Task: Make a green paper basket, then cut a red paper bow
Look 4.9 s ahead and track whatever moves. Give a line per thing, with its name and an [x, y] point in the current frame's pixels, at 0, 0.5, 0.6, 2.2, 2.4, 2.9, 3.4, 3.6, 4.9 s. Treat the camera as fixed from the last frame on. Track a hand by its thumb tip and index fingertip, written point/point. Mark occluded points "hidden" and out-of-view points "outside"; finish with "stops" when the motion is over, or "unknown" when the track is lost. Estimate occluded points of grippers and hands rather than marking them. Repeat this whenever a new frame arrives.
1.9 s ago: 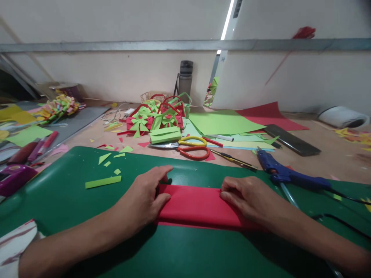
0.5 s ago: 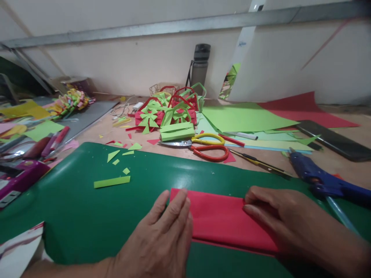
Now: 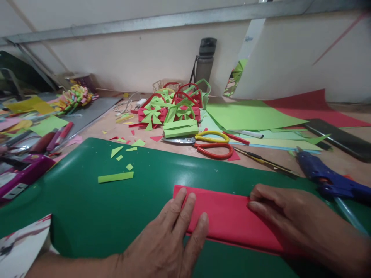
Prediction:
folded red paper: [225, 218] [224, 218] [223, 218] [230, 221] [221, 217] [231, 220] [230, 223] [235, 227] [245, 213]
left hand: [191, 252]/[206, 218] [186, 251]/[204, 217] [188, 252]/[206, 216] [194, 254]/[217, 233] outside/[231, 231] outside/[236, 228] outside/[185, 217] outside/[175, 215] [206, 216]/[204, 214]
right hand: [249, 201]/[262, 216] [247, 200]/[263, 216] [247, 200]/[263, 216] [282, 214]/[269, 199] [264, 234]/[240, 215] [285, 271]/[253, 235] outside/[295, 257] outside/[309, 267] [294, 257]/[258, 230]

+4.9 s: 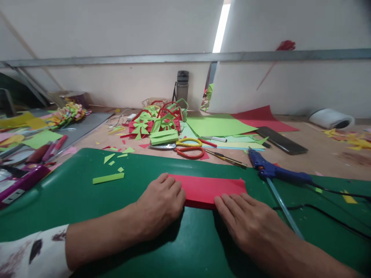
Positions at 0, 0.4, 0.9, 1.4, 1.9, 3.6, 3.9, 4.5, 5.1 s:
folded red paper: [206, 191] [208, 205] [216, 205] [213, 202] [223, 197] [199, 182] [200, 185] [196, 186] [196, 185]
left hand: [180, 197]/[180, 198] [181, 167]/[184, 163] [194, 168]/[200, 178] [185, 160]/[190, 174] [173, 163]/[186, 146] [167, 165]/[168, 171] [169, 173]/[171, 176] [167, 171]/[164, 173] [175, 171]/[168, 176]
right hand: [230, 210]/[214, 202] [235, 180]/[225, 186] [214, 187]/[213, 200] [214, 197]/[213, 202] [219, 185]/[223, 199] [231, 178]/[232, 190] [229, 183]/[226, 186] [231, 182]/[238, 191] [230, 178]/[234, 185]

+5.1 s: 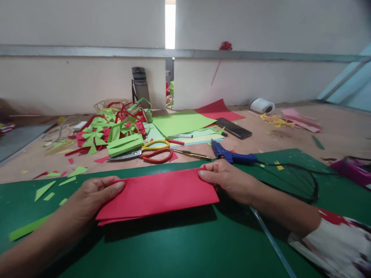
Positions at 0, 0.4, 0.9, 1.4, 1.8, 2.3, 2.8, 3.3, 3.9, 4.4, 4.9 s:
folded red paper: [162, 195] [154, 190] [146, 202] [151, 201] [155, 200] [148, 202] [156, 202] [157, 205] [150, 204] [150, 201] [135, 197]
yellow and black utility knife: [194, 155] [194, 155] [194, 155] [194, 155] [194, 155] [194, 155] [194, 155] [194, 155] [204, 151] [216, 144] [204, 166]
left hand: [136, 186]/[130, 193] [91, 196]/[107, 199] [167, 260]/[172, 198] [182, 255]/[174, 194] [131, 251]/[126, 196] [175, 270]/[170, 201] [151, 262]/[146, 202] [140, 229]/[139, 188] [164, 216]/[165, 182] [159, 214]/[165, 181] [140, 208]/[143, 177]
right hand: [195, 176]/[200, 182] [205, 194]/[197, 199] [198, 210]/[196, 211] [186, 269]/[171, 212] [189, 259]/[170, 211] [185, 272]/[175, 207] [199, 252]/[186, 198] [204, 170]/[193, 167] [204, 159]/[203, 151] [219, 150]/[216, 153] [213, 168]/[202, 164]

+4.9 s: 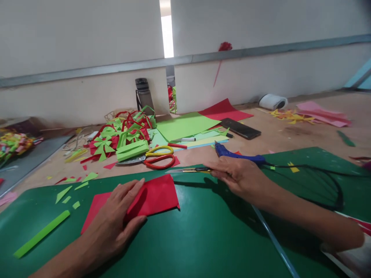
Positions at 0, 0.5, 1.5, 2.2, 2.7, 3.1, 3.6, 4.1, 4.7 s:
folded red paper: [136, 201] [136, 201] [132, 203] hidden hidden [136, 215] [134, 221] stops
yellow and black utility knife: [204, 170] [202, 186] [203, 199] [201, 201] [199, 204] [200, 192] [199, 192] [201, 193] [188, 205]
left hand: [142, 212]/[144, 181] [143, 213]/[153, 188] [146, 210]/[156, 189] unknown
right hand: [213, 171]/[203, 168] [209, 184]/[202, 185] [211, 198]/[206, 205] [210, 202]/[209, 212] [209, 204]/[208, 213] [208, 189]/[202, 194] [209, 190]/[203, 194] [207, 192]/[207, 199] [195, 203]/[199, 212]

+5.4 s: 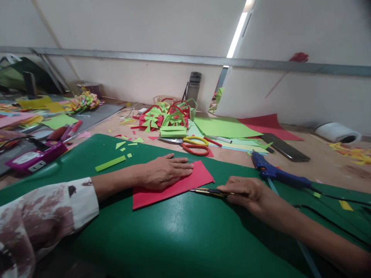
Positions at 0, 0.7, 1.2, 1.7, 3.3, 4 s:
folded red paper: [173, 185] [173, 185] [173, 184] [174, 183] [173, 183] [202, 170]
yellow and black utility knife: [217, 192] [206, 195] [192, 199] [178, 204] [251, 171] [258, 170]
left hand: [180, 181]/[196, 174] [182, 181]/[196, 174] [181, 181]/[194, 173] [181, 181]/[194, 172] [177, 179]/[170, 168] [184, 156]/[183, 162]
right hand: [224, 194]/[220, 200] [214, 196]/[208, 203] [200, 202]/[189, 201] [189, 207]/[184, 216] [250, 178]/[241, 170] [259, 176]/[249, 166]

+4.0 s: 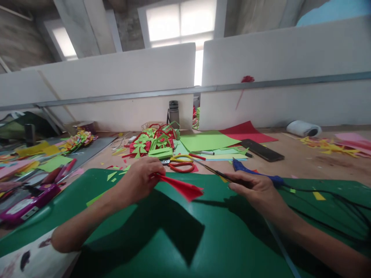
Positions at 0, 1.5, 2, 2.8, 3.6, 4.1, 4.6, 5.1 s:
folded red paper: [179, 186] [158, 196] [157, 197] [158, 197] [158, 198] [156, 198] [157, 206] [157, 207]
yellow and black utility knife: [227, 177] [229, 191] [224, 196] [212, 195] [211, 200] [209, 203] [205, 199] [197, 203]
left hand: [162, 176]/[163, 182] [163, 206]/[160, 205] [165, 205]/[162, 203] [170, 193]/[183, 189] [168, 193]/[182, 190] [168, 193]/[182, 189] [170, 194]/[181, 189] [170, 196]/[181, 188]
right hand: [228, 182]/[221, 175] [237, 195]/[227, 195] [233, 199]/[225, 200] [217, 196]/[213, 198] [217, 200]/[212, 203] [213, 203]/[207, 205] [208, 200]/[204, 201] [203, 202]/[199, 208]

